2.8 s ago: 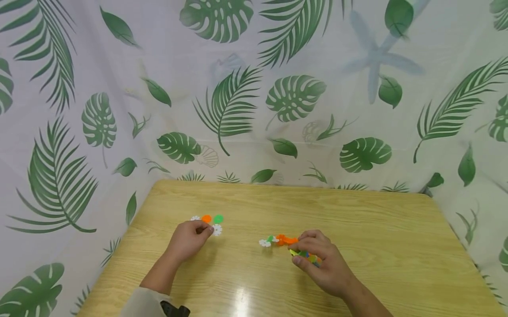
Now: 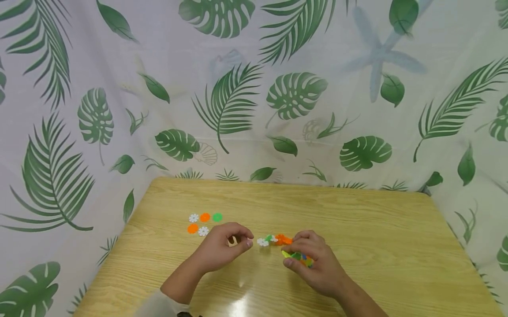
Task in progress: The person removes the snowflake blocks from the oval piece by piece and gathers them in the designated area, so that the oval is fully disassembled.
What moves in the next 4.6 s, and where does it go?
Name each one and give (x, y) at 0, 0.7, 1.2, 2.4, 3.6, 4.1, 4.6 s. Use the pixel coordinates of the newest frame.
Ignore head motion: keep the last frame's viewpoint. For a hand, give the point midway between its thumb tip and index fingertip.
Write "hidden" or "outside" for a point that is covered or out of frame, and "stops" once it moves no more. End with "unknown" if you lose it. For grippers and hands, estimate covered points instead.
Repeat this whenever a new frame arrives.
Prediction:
yellow snowflake block: (286, 254) (283, 260) (286, 261) (280, 255) (250, 234) (233, 229) (220, 227)
left hand: (261, 235) (288, 254) (289, 253) (282, 247) (255, 229) (240, 223) (227, 219)

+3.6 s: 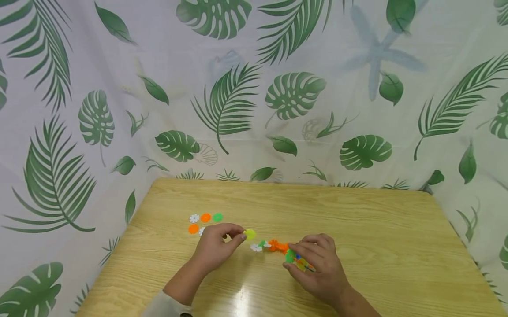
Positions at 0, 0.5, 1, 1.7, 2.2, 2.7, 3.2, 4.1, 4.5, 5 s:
chain of interlocked snowflake blocks: (284, 250) (284, 250) (284, 251) (284, 250) (284, 250) (283, 251) (283, 252) (292, 260) stops
yellow snowflake block: (249, 234) (233, 229) (220, 227) stops
green snowflake block: (290, 256) (289, 256) (290, 256) (290, 255) (289, 255) (290, 255) (289, 255) (284, 254) (283, 252) (281, 249)
left hand: (255, 229) (240, 223) (228, 220) (224, 220) (224, 220) (224, 218) (251, 222) (291, 254) (286, 250) (286, 247)

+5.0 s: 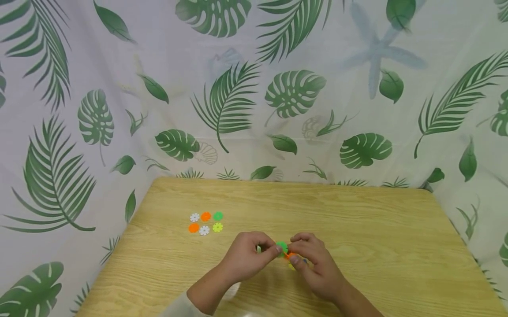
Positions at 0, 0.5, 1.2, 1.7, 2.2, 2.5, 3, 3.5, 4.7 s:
green snowflake block: (282, 247) (283, 250) (280, 251) (258, 234) (240, 234) (226, 233) (207, 238) (193, 240) hidden
left hand: (286, 245) (286, 246) (283, 243) (263, 231) (246, 229) (232, 228) (214, 232) (202, 234) (212, 227)

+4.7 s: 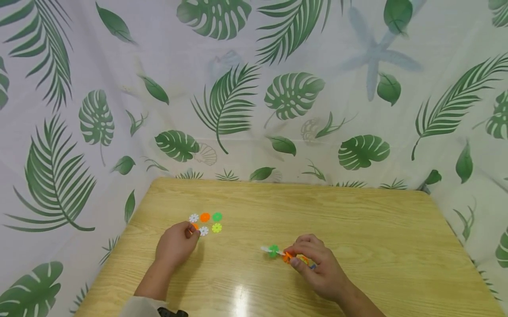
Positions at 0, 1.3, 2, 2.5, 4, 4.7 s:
orange snowflake block: hidden (283, 258) (283, 258) (278, 253) (256, 237) (223, 238)
yellow snowflake block: (302, 259) (297, 259) (294, 261) (288, 258) (294, 253) (293, 253)
left hand: (211, 227) (282, 250) (287, 252) (282, 247) (260, 232) (231, 231)

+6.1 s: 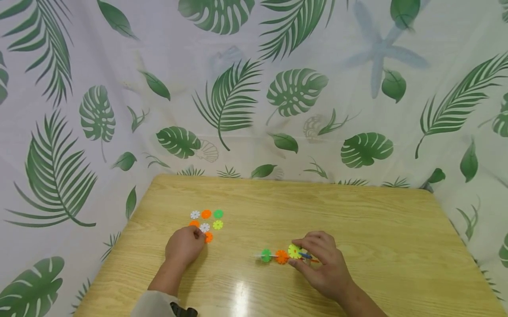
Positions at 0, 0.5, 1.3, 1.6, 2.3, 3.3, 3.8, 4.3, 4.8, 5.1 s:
yellow snowflake block: (294, 252) (294, 252) (291, 253) (289, 254) (287, 257) (283, 256) (283, 256) (282, 258) (270, 245) (255, 235)
left hand: (214, 231) (217, 229) (268, 234) (278, 239) (288, 248) (284, 248) (284, 248) (283, 248) (273, 237) (258, 228)

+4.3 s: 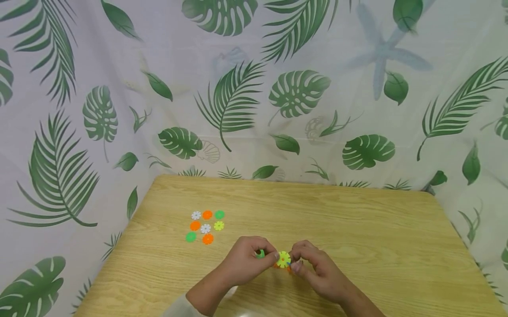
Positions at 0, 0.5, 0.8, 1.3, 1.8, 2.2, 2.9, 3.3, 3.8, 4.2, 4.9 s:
chain of interlocked snowflake blocks: (284, 267) (282, 261) (284, 255) (287, 256) (287, 259) (287, 261) stops
yellow snowflake block: (283, 259) (272, 246) (257, 236) (242, 237) (231, 239) (225, 240) (219, 239) stops
left hand: (284, 250) (274, 239) (259, 229) (247, 230) (239, 231) (233, 232) (222, 233) (222, 232) (256, 236) (282, 248) (293, 256)

